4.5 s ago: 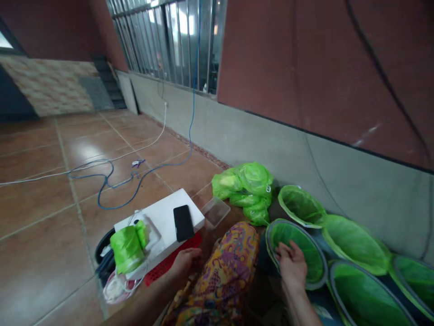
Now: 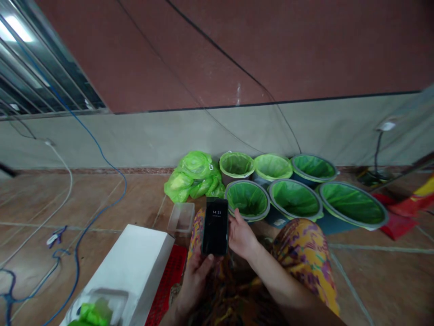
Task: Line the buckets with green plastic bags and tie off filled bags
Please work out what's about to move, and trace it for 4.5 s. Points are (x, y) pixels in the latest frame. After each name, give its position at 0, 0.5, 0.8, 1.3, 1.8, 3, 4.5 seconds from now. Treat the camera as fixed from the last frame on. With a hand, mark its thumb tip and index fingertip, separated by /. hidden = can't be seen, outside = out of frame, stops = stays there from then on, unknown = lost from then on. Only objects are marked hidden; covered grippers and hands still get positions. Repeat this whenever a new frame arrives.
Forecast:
left hand: (215, 255)/(213, 244) (201, 231)/(230, 240) (197, 231)/(228, 241) (201, 232)/(229, 239) (203, 233)/(231, 241) stops
right hand: (232, 207)/(221, 215) (232, 208)/(215, 217) (228, 214)/(219, 219) (225, 227)/(220, 231) (227, 227)/(226, 239) (228, 226)/(226, 240) unknown

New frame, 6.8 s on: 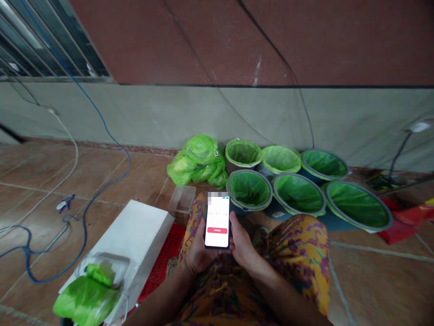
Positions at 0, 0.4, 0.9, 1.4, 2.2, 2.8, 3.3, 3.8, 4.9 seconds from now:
left hand: (206, 221)/(227, 221) (205, 220)/(227, 221) (205, 220)/(227, 221) (206, 221)/(227, 221) (205, 220)/(224, 218) (205, 220)/(226, 220) (207, 218)/(230, 221) (207, 219)/(229, 221) (207, 219)/(233, 229)
right hand: (229, 212)/(217, 220) (229, 213)/(217, 221) (230, 213)/(217, 221) (230, 213)/(216, 221) (216, 231)/(219, 219) (219, 228)/(218, 219) (231, 217)/(222, 220) (230, 217)/(222, 221) unknown

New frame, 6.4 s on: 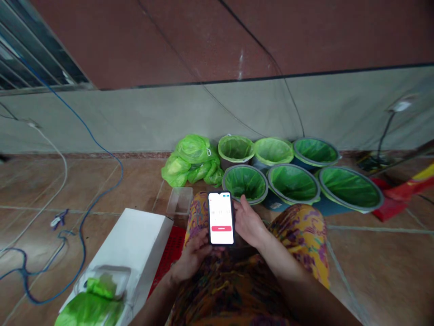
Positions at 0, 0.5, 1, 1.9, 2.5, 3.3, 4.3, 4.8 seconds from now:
right hand: (239, 194)/(223, 200) (225, 223)/(218, 210) (229, 223)/(224, 212) (233, 223)/(231, 216) stops

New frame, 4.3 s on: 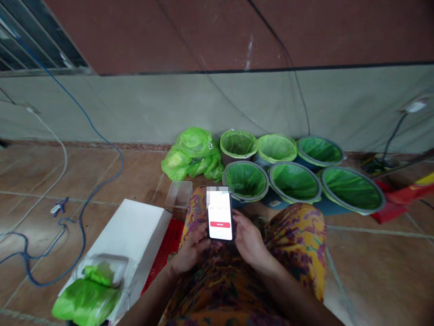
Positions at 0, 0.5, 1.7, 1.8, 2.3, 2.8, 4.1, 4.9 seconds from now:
black smartphone: (220, 215) (216, 218) (216, 228) (217, 227) (221, 224) stops
left hand: (215, 242)/(220, 228) (214, 245)/(219, 229) (211, 259)/(218, 250) (212, 259)/(219, 248) (216, 254)/(223, 238) (214, 251)/(220, 234) (216, 250)/(222, 232) (215, 250)/(219, 228)

